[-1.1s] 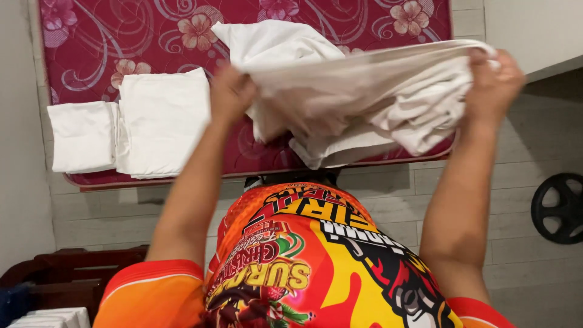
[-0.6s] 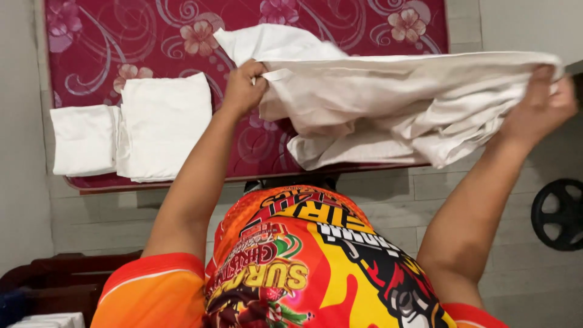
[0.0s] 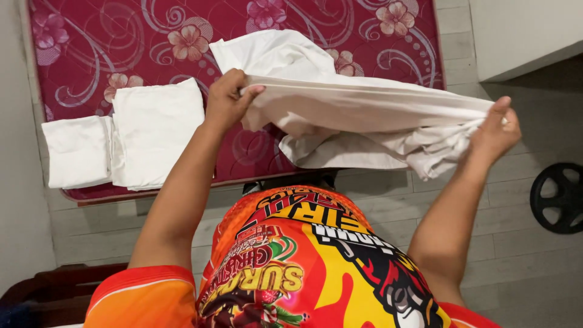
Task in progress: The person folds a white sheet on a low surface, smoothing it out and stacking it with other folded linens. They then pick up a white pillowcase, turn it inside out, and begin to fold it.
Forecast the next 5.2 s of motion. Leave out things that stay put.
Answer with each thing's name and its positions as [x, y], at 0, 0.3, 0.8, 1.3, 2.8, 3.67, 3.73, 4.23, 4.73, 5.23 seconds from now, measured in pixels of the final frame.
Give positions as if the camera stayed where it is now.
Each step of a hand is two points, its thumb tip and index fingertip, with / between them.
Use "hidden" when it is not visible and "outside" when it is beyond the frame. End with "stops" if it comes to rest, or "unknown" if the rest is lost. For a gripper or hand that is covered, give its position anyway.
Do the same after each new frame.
large white sheet: [351, 108] [343, 110] [316, 111] [327, 111] [319, 112] [351, 120] [352, 117] [356, 113] [389, 100] [399, 124]
left hand: [265, 91]/[244, 91] [256, 81]/[243, 82] [329, 112]/[330, 103] [305, 145]/[309, 130] [352, 127]/[353, 115] [266, 91]/[269, 88] [268, 102]/[269, 91] [313, 138]/[313, 120] [257, 15]/[256, 19] [298, 72]/[290, 71]
right hand: [507, 95]/[489, 113] [478, 99]/[474, 107] [347, 118]/[349, 118] [388, 111]/[389, 115] [383, 132]/[386, 133] [436, 117]/[434, 124] [444, 111]/[438, 118] [455, 96]/[442, 106] [534, 102]/[518, 113] [539, 121]/[521, 131]

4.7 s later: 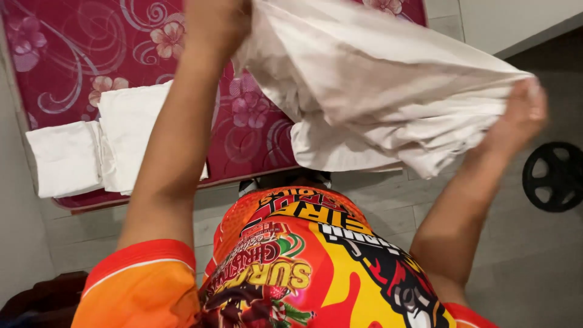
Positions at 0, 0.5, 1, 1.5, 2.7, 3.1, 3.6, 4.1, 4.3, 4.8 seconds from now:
large white sheet: [378, 87] [391, 111] [327, 119] [337, 132] [336, 127] [340, 122] [353, 121] [354, 126] [355, 125] [354, 120]
left hand: [240, 9]/[239, 14] [286, 65]/[277, 64] [358, 123]/[361, 111] [330, 125]/[333, 124] [325, 121]/[329, 115] [268, 86]/[268, 73] [251, 81]/[258, 72] [271, 97]/[276, 83] [265, 87]/[270, 80] [276, 70]/[279, 68]
right hand: [524, 79]/[509, 91] [531, 98]/[513, 110] [354, 133]/[365, 100] [358, 132]/[360, 125] [360, 138]/[358, 128] [387, 127]/[388, 120] [414, 119]/[416, 116] [418, 124]/[420, 122] [422, 124]/[425, 123] [414, 124]/[416, 122]

